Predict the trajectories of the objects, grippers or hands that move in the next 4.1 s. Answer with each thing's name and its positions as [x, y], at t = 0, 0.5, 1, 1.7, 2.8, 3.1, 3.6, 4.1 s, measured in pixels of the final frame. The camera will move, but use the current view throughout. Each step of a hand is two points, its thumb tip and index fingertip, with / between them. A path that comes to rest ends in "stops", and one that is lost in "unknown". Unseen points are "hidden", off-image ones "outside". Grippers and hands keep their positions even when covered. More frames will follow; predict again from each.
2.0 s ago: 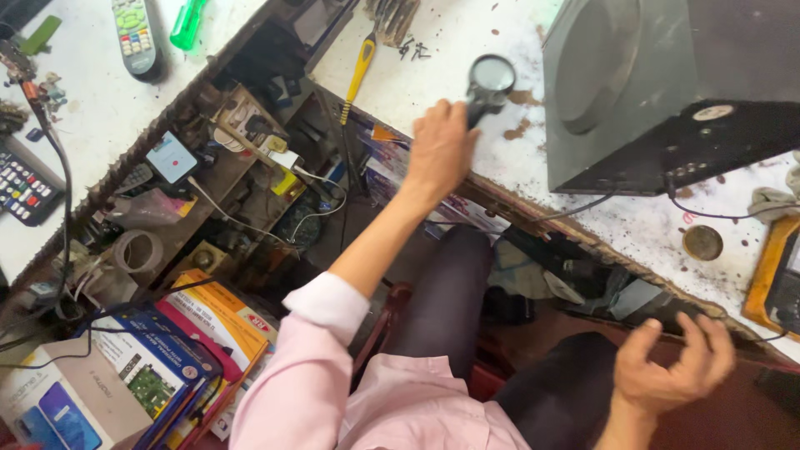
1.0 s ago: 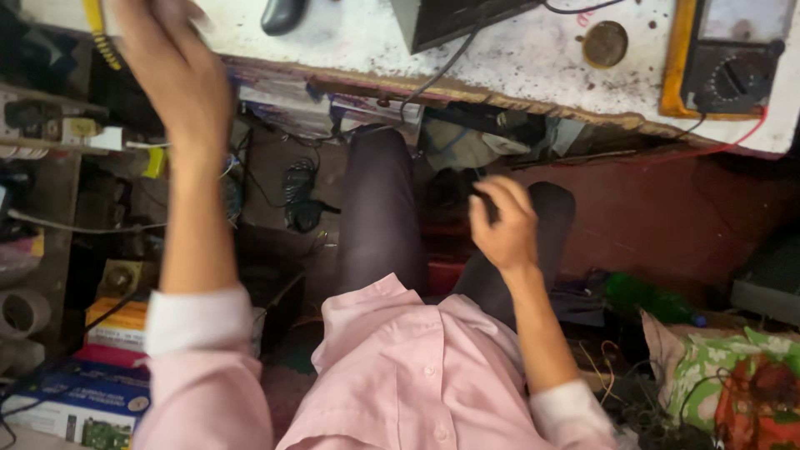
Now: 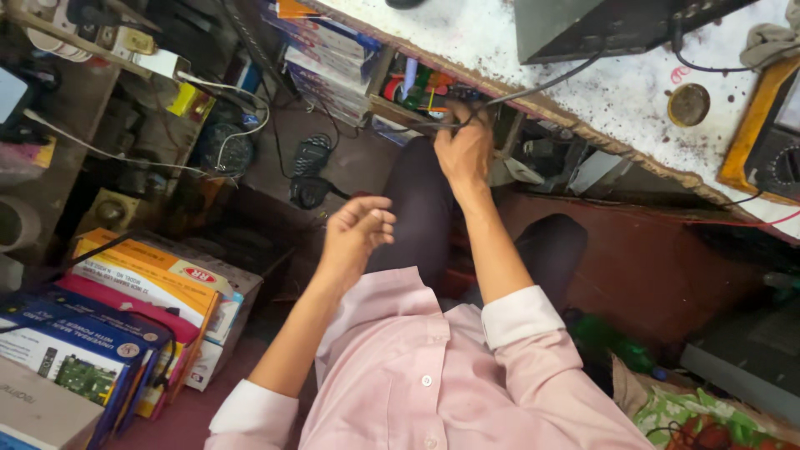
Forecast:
wooden tool drawer: [438, 105] [442, 106] [442, 106] [443, 110] [441, 135] [441, 135] [441, 138] [442, 129]
dark green screwdriver: hidden hidden hidden hidden hidden [503, 134] [503, 203] [506, 150]
left hand: [379, 213]/[385, 204] [419, 238]/[429, 229] [446, 230]/[457, 221] [444, 197]/[449, 175] [444, 195]/[438, 190] [442, 191]/[441, 185] [442, 198]/[422, 183] [452, 176]/[397, 149]
right hand: [443, 111]/[446, 99] [409, 88]/[427, 89] [445, 110]/[446, 119] [434, 145]/[455, 124] [443, 98]/[472, 76] [518, 133]/[496, 140] [523, 218]/[505, 225] [502, 168]/[504, 165]

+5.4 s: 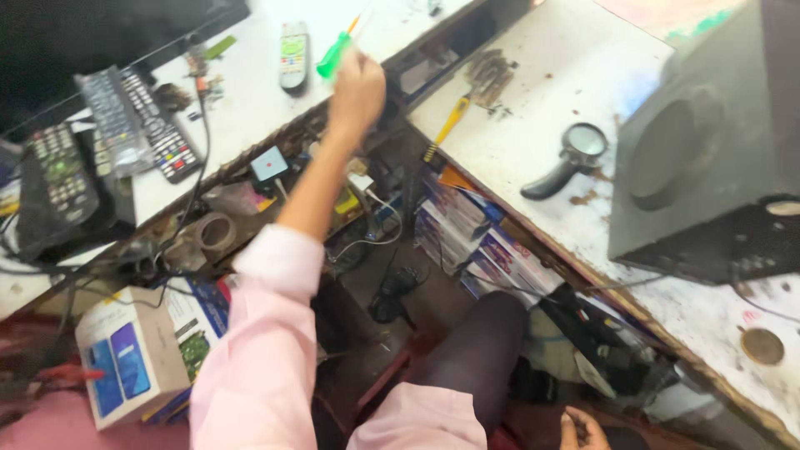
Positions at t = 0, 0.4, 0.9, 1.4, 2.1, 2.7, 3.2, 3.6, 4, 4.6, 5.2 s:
green screwdriver with yellow sleeve: [340, 48] [347, 34] [568, 374] [625, 447] [625, 440] [621, 432] [672, 367] [673, 362] [677, 356] [664, 350] [655, 341]
small black screw: hidden hidden hidden hidden [622, 354] [622, 353] [683, 298] [681, 294] [683, 287] [673, 281] [660, 271]
left hand: [377, 72]/[369, 70] [356, 35]/[334, 40] [556, 375]/[557, 391] [575, 340]/[587, 347] [621, 338]/[627, 347] [624, 344]/[628, 350] [653, 325]/[657, 321] [654, 322]/[658, 319] [661, 320]/[665, 317] stops
right hand: [563, 402]/[570, 395] outside/[585, 444] [557, 396]/[567, 368] outside/[624, 448] outside/[639, 433] [619, 449]/[629, 427] [662, 381]/[684, 363] [665, 378]/[685, 358] [671, 372]/[687, 355] [684, 379]/[665, 375] [649, 359]/[632, 359]

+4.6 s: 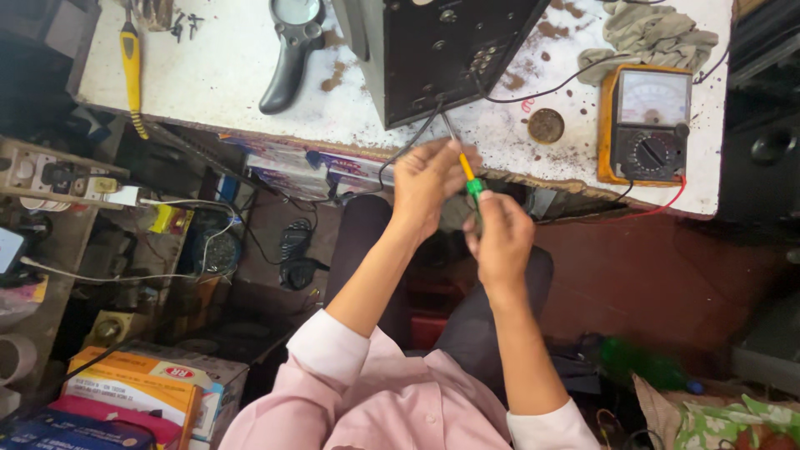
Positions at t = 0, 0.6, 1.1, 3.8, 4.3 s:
green screwdriver with yellow sleeve: [470, 176] [468, 169] [465, 166] [500, 222] [520, 246]
left hand: [457, 148]/[462, 144] [463, 148]/[469, 144] [465, 146]/[464, 142] outside [188, 20]/[187, 12]
right hand: [490, 193]/[480, 198] [472, 189]/[464, 195] [498, 187]/[465, 199] [518, 222]/[490, 225] [536, 255]/[512, 249]

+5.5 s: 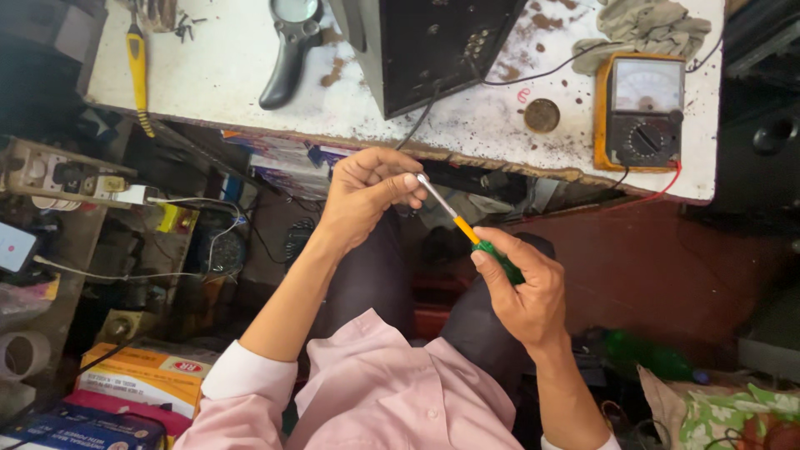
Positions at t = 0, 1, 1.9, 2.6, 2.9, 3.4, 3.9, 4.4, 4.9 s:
green screwdriver with yellow sleeve: [472, 236] [531, 96] [537, 83] [539, 59] [540, 61] [530, 62] [522, 68] [517, 63] [523, 61]
small black screw: [416, 175] outside outside outside outside outside outside hidden hidden
left hand: [411, 179]/[414, 167] [474, 2]/outside outside outside [500, 6]/outside [465, 4]/outside outside outside outside
right hand: [477, 252]/[482, 228] [527, 122]/[546, 87] [528, 110]/[550, 72] [537, 106]/[578, 67] [542, 98]/[540, 105] [553, 80]/[514, 116] [513, 97]/[520, 95] [526, 86]/[518, 108] [512, 90]/[521, 94]

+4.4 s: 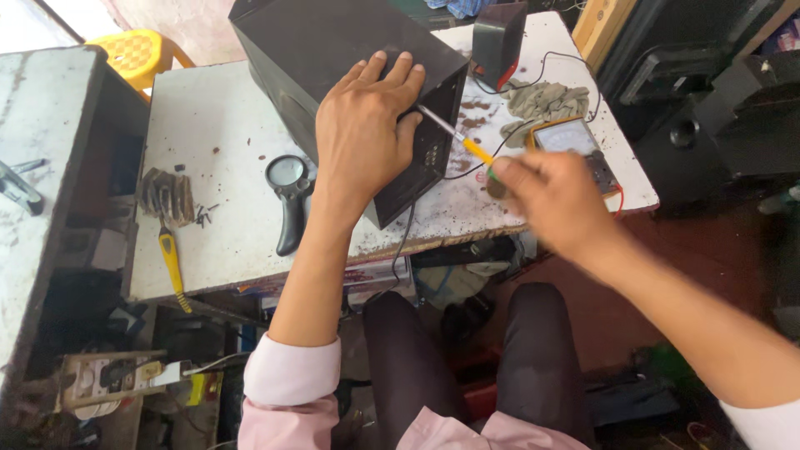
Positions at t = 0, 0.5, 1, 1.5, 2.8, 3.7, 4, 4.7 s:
green screwdriver with yellow sleeve: [484, 156] [487, 153] [488, 150] [503, 146] [581, 241] [467, 298] [466, 301] [467, 294]
left hand: [411, 116]/[417, 66] [408, 118]/[415, 70] [403, 117]/[416, 72] [407, 111]/[419, 68] [212, 201]/[215, 193] [399, 250]/[404, 239] [406, 251]/[410, 241] [407, 249]/[413, 242]
right hand: [497, 169]/[497, 184] [488, 175]/[494, 175] [489, 184]/[500, 177] [497, 174]/[503, 145] [594, 241]/[575, 246] [474, 308]/[467, 287] [484, 300]/[464, 307] [469, 304]/[469, 285]

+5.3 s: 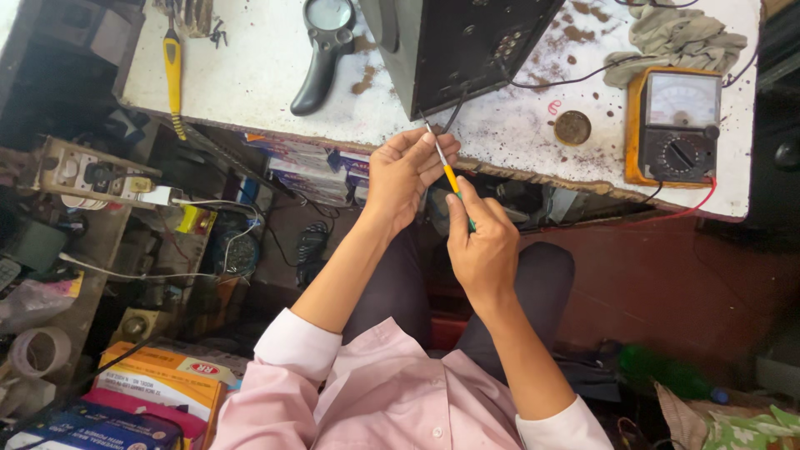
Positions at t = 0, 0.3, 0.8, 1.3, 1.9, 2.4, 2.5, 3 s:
green screwdriver with yellow sleeve: [455, 186] [453, 183] [450, 181] [451, 177] [458, 169] [459, 157] stops
small black screw: [424, 119] [422, 115] [420, 114] [420, 113] [428, 103] [433, 97] stops
left hand: [427, 135]/[435, 134] [425, 133]/[432, 130] [424, 131]/[431, 129] [436, 125]/[431, 126] [440, 122]/[436, 119] [445, 113]/[438, 108] [439, 112]/[434, 108] outside
right hand: [451, 198]/[459, 178] [448, 195]/[457, 174] [447, 194]/[454, 175] [447, 200]/[468, 187] [453, 194]/[463, 186] [466, 173]/[459, 180] [464, 171]/[449, 181] [461, 168]/[455, 168]

